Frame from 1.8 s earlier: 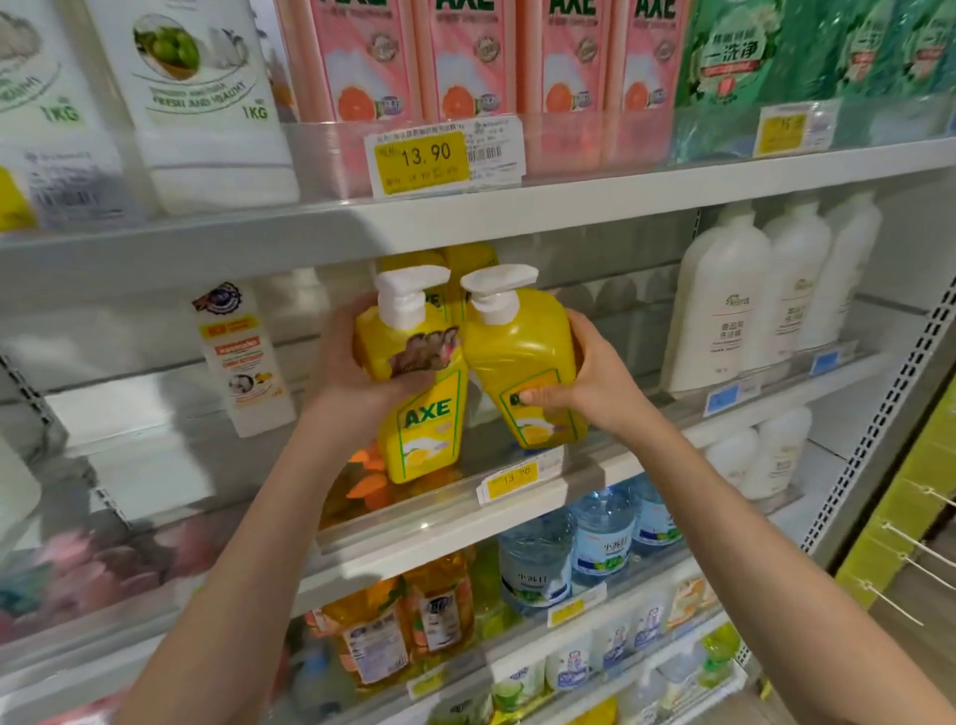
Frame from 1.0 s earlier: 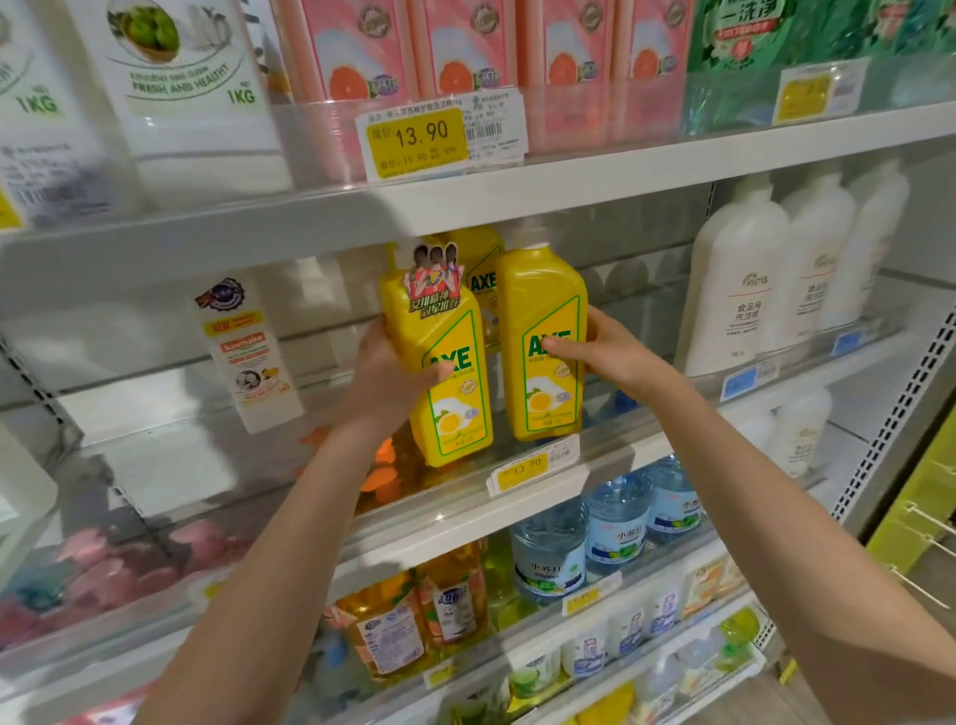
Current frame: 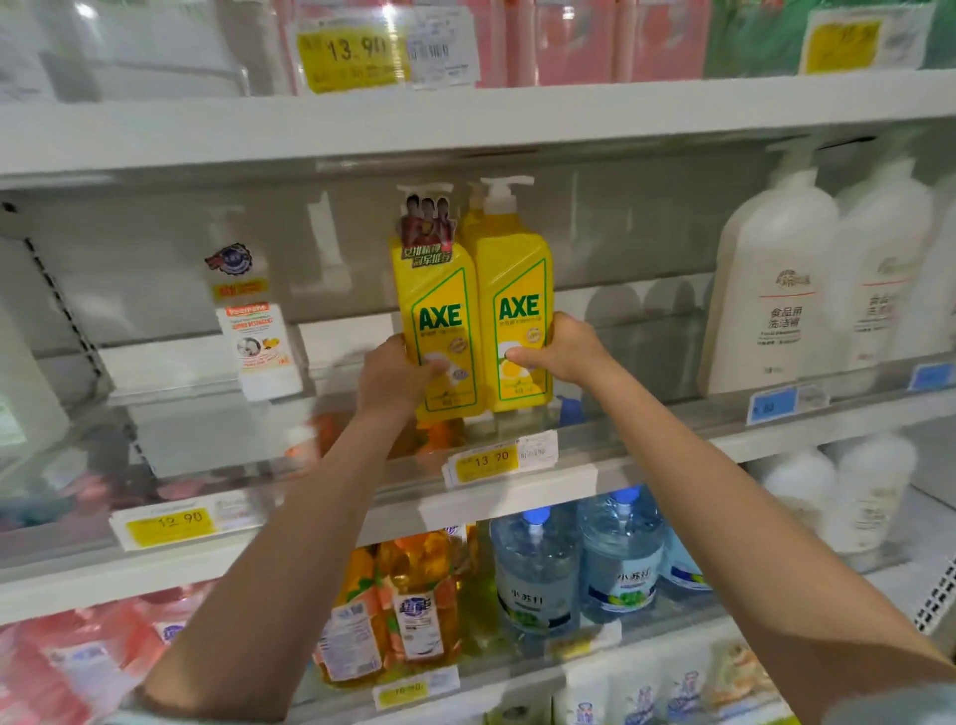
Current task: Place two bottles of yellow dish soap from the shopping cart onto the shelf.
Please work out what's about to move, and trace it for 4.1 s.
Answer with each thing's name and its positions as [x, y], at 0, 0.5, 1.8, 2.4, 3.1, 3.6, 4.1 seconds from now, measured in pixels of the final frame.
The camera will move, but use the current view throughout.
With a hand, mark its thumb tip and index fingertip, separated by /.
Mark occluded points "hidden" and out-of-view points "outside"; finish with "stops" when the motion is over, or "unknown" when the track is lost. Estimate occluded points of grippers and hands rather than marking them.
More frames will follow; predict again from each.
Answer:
yellow AXE dish soap bottle with promo tag: [438, 321] [448, 301] [445, 289] [445, 289] hidden hidden hidden
yellow AXE dish soap pump bottle: [512, 311] [512, 294] [510, 278] hidden hidden hidden hidden
left hand: [447, 360]/[428, 355] [450, 342]/[433, 346] [411, 373]/[414, 385] outside unknown
right hand: [506, 352]/[523, 342] [507, 335]/[523, 328] [477, 362]/[478, 368] outside unknown

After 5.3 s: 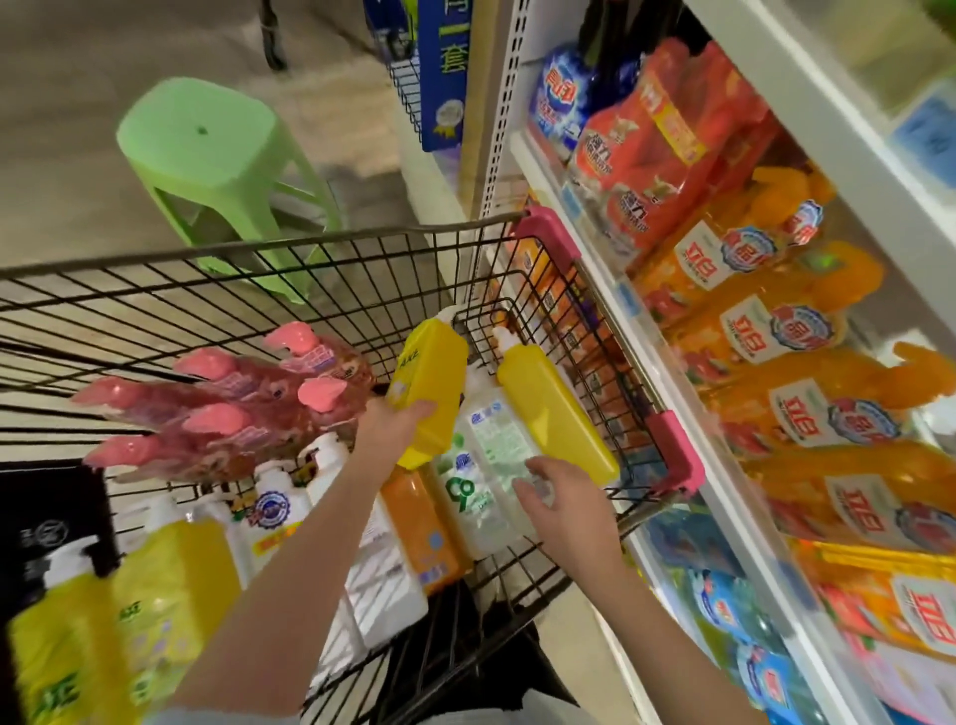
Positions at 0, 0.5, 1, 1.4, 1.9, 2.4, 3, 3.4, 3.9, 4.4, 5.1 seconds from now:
yellow AXE dish soap pump bottle: [427, 389] [534, 390] [635, 406] [696, 410] [697, 413] [705, 444] [825, 718] outside outside outside hidden
yellow AXE dish soap bottle with promo tag: [554, 411] [554, 411] [554, 411] [552, 416] [538, 410] [507, 387] [576, 649] outside outside outside hidden
left hand: [436, 400]/[389, 406] [534, 485]/[465, 399] [559, 379]/[529, 403] [573, 373]/[487, 371] [557, 381]/[493, 397] [545, 427]/[471, 344] [612, 712]/[542, 571] outside outside outside unknown
right hand: [513, 474]/[522, 459] [521, 378]/[552, 372] [613, 405]/[688, 363] [666, 410]/[753, 364] [669, 418]/[753, 364] [677, 454]/[765, 386] outside/[926, 674] outside outside outside unknown

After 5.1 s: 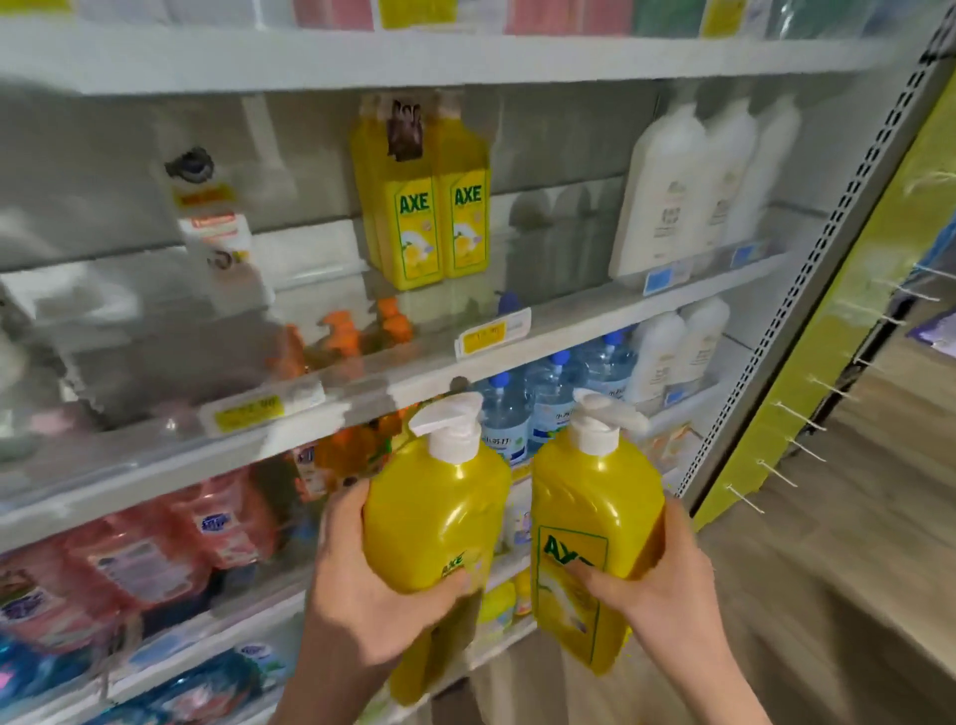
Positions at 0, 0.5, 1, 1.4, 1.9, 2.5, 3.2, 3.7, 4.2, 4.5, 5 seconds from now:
yellow AXE dish soap pump bottle: [595, 538] [680, 266] [613, 178] [553, 203] [535, 209] [525, 207] [508, 199] [499, 199] [505, 197] [530, 190] hidden
yellow AXE dish soap bottle with promo tag: [433, 546] [551, 262] [528, 158] [473, 179] [426, 228] [459, 216] [461, 202] [459, 203] [463, 201] [475, 200] hidden
left hand: [467, 594]/[388, 468] [525, 295]/[399, 224] [522, 216]/[424, 156] [465, 228]/[401, 156] [427, 216]/[356, 176] [467, 227]/[399, 222] [454, 240]/[422, 251] [452, 237]/[421, 244] [443, 265]/[423, 260] [387, 322]/[386, 317] outside
right hand: [560, 578]/[620, 494] [655, 318]/[669, 222] [580, 242]/[609, 154] [540, 242]/[548, 167] [521, 227]/[530, 166] [509, 219]/[517, 197] [507, 228]/[497, 214] [498, 228]/[497, 225] [505, 255]/[508, 242] [450, 294]/[438, 288] [328, 700]/[332, 701]

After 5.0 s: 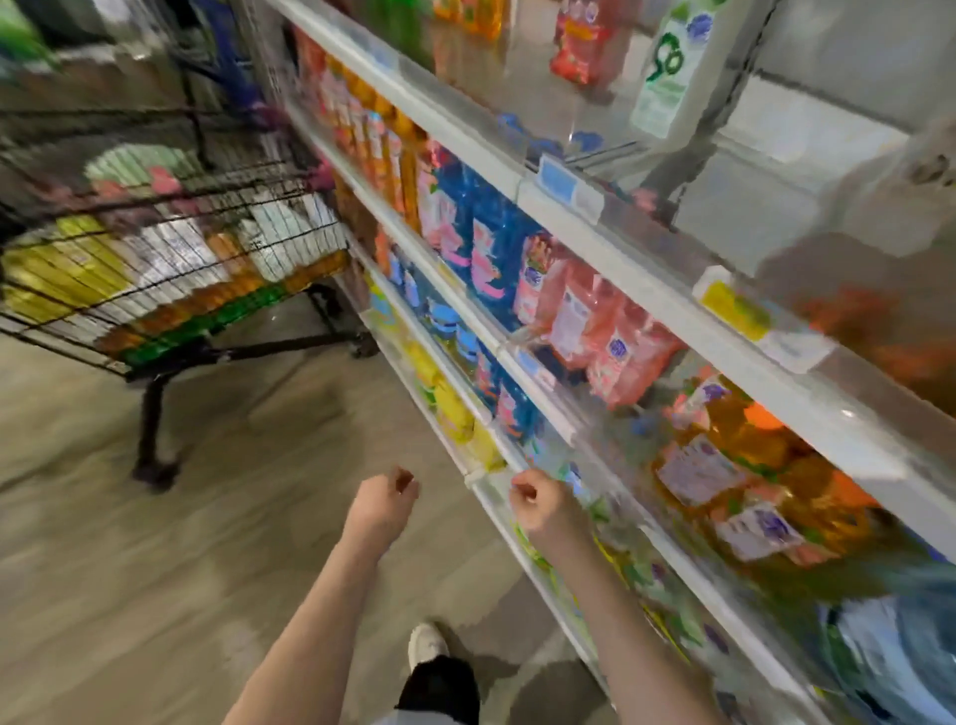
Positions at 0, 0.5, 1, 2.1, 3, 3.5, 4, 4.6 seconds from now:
yellow AXE dish soap pump bottle: [33, 278] [33, 278] [33, 278] [33, 278] [54, 292] [31, 266] [25, 252] [15, 234]
yellow AXE dish soap pump bottle: [90, 262] [90, 262] [90, 262] [90, 262] [105, 279] [106, 265] [108, 259] [111, 249]
left hand: [413, 484]/[408, 485] [265, 519]/[263, 532] [160, 356]/[164, 361] [42, 251]/[7, 265] [48, 245]/[31, 254] [53, 219]/[58, 237] [13, 227]/[50, 228] [16, 213]/[34, 212]
right hand: [511, 494]/[512, 498] [439, 469]/[437, 469] [297, 309]/[300, 312] [68, 225]/[89, 230] [53, 223]/[117, 238] [60, 201]/[122, 230] [89, 217]/[100, 217] [66, 195]/[124, 218]

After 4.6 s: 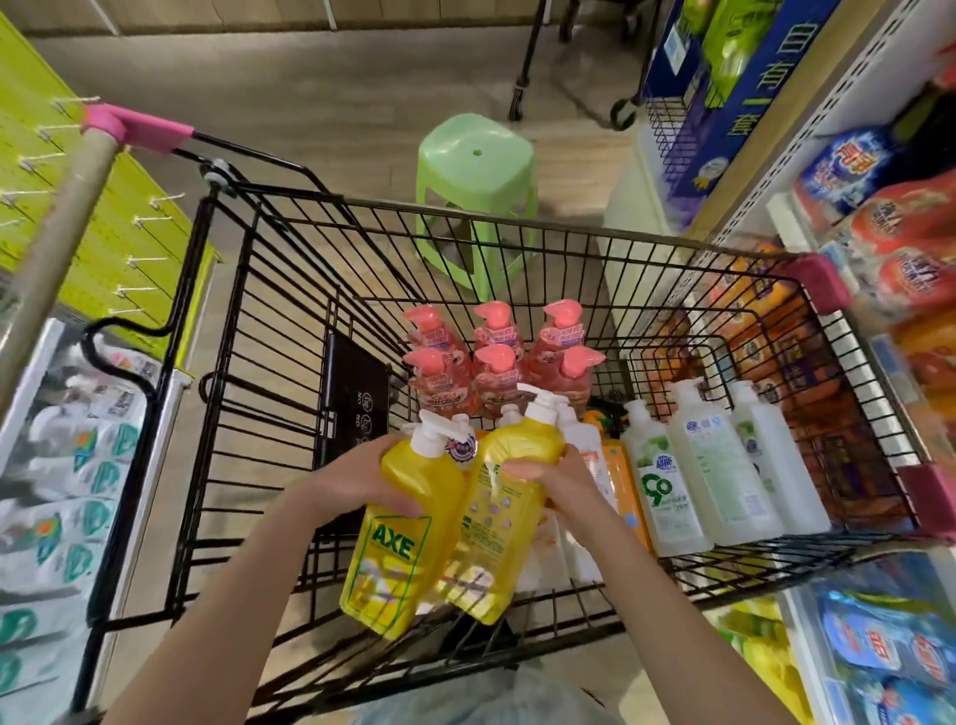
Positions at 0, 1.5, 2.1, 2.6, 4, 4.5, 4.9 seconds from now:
yellow AXE dish soap pump bottle: [403, 535] outside outside outside hidden hidden hidden
yellow AXE dish soap pump bottle: [500, 516] outside outside hidden hidden hidden hidden
left hand: [424, 523]/[429, 450] outside outside outside unknown
right hand: [494, 463]/[528, 443] outside outside unknown

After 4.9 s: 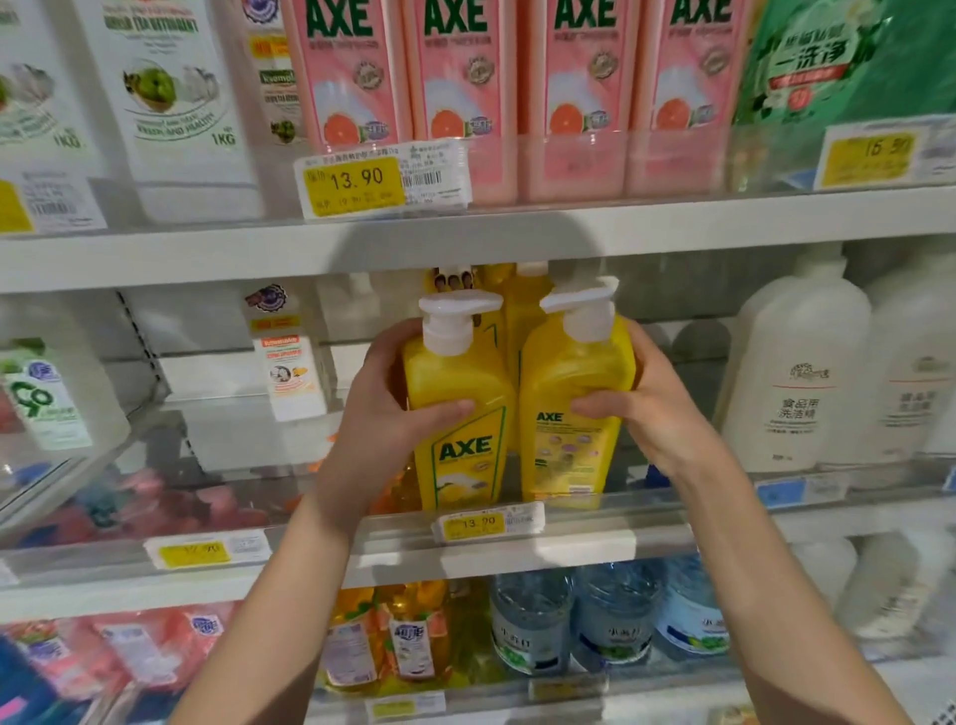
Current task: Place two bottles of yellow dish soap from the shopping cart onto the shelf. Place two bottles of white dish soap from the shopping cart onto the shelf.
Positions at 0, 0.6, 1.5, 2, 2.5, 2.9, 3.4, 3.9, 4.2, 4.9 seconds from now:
yellow AXE dish soap pump bottle: [459, 419] [460, 404] [463, 399] [463, 398] [464, 399] hidden hidden hidden hidden hidden
yellow AXE dish soap pump bottle: [574, 407] [553, 401] [551, 393] [552, 393] [555, 395] hidden hidden hidden hidden hidden
left hand: [475, 409]/[436, 323] [457, 341]/[422, 296] [476, 428]/[463, 411] [474, 428]/[457, 416] [306, 536]/[318, 532] outside outside unknown
right hand: [570, 413]/[574, 324] [546, 366]/[555, 328] [538, 424]/[560, 392] [542, 439]/[565, 412] [407, 528]/[400, 516] outside outside outside outside outside

